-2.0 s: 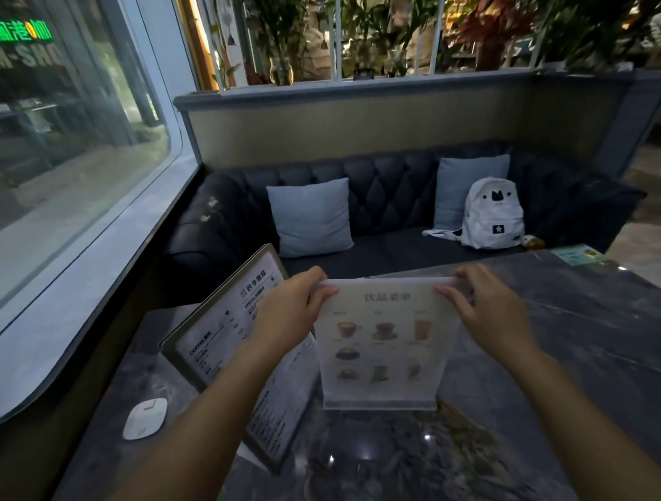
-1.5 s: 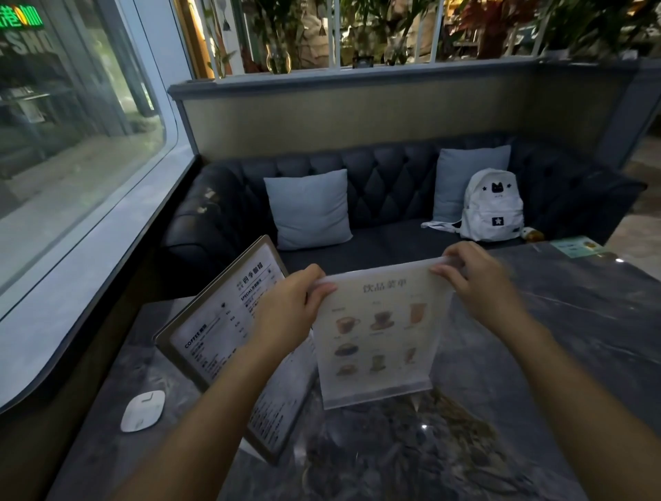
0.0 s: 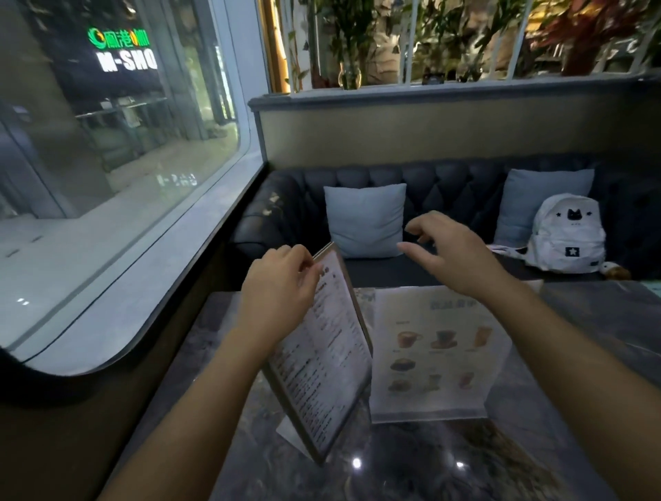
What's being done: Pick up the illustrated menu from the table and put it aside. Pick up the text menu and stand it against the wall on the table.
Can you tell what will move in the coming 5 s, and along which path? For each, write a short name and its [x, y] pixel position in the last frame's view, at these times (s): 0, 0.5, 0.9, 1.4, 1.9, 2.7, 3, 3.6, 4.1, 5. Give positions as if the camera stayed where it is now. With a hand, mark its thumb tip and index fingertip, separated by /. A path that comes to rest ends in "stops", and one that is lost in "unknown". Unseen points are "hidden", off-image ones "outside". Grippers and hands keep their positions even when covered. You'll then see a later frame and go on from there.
framed text menu stand: [318, 351] [307, 350] [301, 351] [297, 347] [291, 331] [293, 320] [293, 319] [292, 322] [294, 323] [303, 322]
left hand: [321, 261]/[310, 265] [269, 290]/[263, 299] [259, 305]/[258, 312] [252, 313]/[250, 317] [234, 280]/[233, 278] [243, 264]/[241, 260] [240, 284]/[238, 283] [241, 298]/[247, 305] [244, 302]/[256, 320] [247, 328]/[257, 335]
right hand: [399, 243]/[406, 229] [303, 266]/[297, 254] [302, 277]/[303, 272] [303, 276]/[306, 270] [331, 262]/[322, 258] [331, 264]/[326, 259] [331, 266]/[334, 256] [334, 258]/[354, 254] [326, 274]/[364, 268] [361, 317]/[347, 324]

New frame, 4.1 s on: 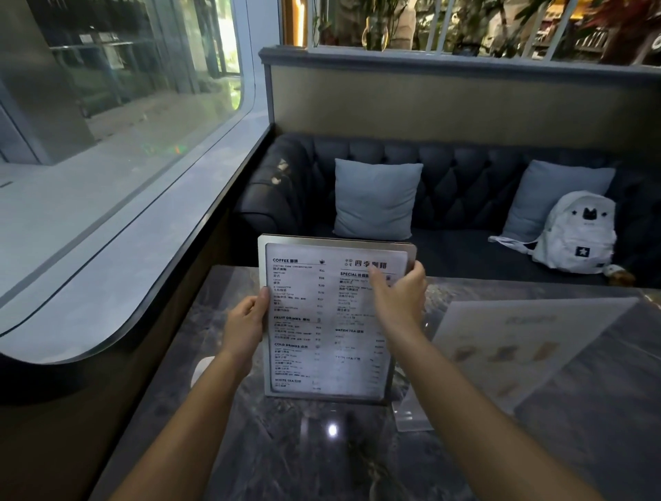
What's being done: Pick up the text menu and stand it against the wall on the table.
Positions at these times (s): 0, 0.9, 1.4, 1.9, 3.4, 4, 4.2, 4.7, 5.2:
framed text menu stand: [333, 319] [334, 309] [320, 313] [214, 380] outside outside outside outside outside
left hand: [268, 288]/[279, 307] [268, 315]/[279, 324] [254, 321]/[264, 330] [167, 380]/[177, 389] outside outside outside outside outside
right hand: [369, 264]/[410, 260] [399, 314]/[380, 319] [390, 309]/[370, 312] [328, 327]/[308, 336] [144, 443]/[113, 476] [162, 471]/[163, 498] [161, 500]/outside outside outside/[204, 492]

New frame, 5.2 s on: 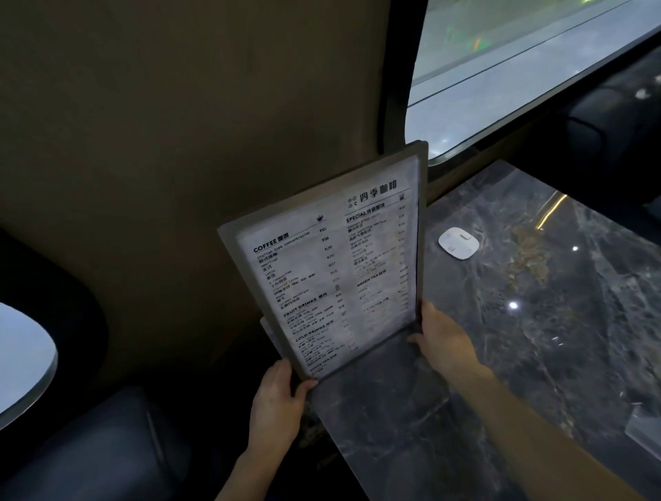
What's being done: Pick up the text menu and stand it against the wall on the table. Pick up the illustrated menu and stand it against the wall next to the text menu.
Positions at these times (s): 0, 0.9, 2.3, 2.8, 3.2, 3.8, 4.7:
illustrated drinks menu in clear stand: [647, 429] [647, 429] [647, 429] [647, 429] outside outside [540, 235]
framed text menu stand: [339, 264] [304, 232] [281, 230] stops
left hand: [314, 378]/[302, 362] [295, 345]/[288, 335] [533, 404]/[513, 378] outside outside outside [471, 239]/[491, 244]
right hand: [411, 332]/[417, 309] [373, 306]/[396, 261] [573, 433]/[600, 391] outside outside outside [626, 276]/[625, 277]

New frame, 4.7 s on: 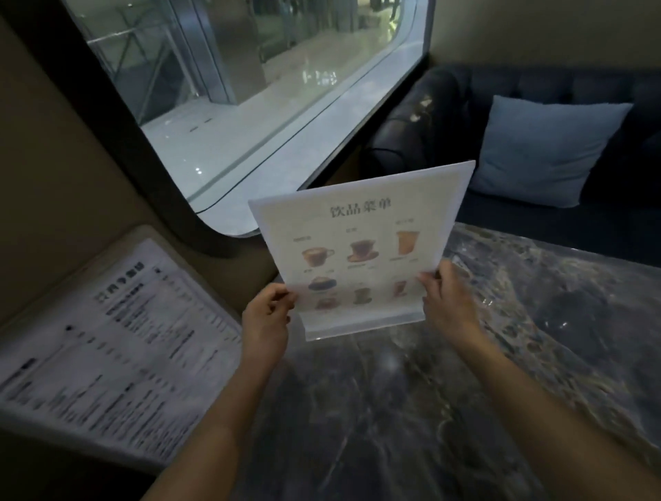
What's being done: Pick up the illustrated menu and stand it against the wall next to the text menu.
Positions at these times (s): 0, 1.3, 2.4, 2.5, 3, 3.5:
illustrated drinks menu in clear stand: [362, 258] [255, 228] [237, 224] stops
left hand: [291, 293]/[303, 293] [209, 212]/[202, 217] [191, 211]/[186, 218] [193, 208]/[187, 215] [195, 208]/[193, 216] [198, 205]/[194, 211]
right hand: [420, 270]/[422, 270] [307, 232]/[306, 232] [286, 221]/[286, 226] [286, 220]/[285, 223] [293, 217]/[293, 225] [290, 219]/[290, 215]

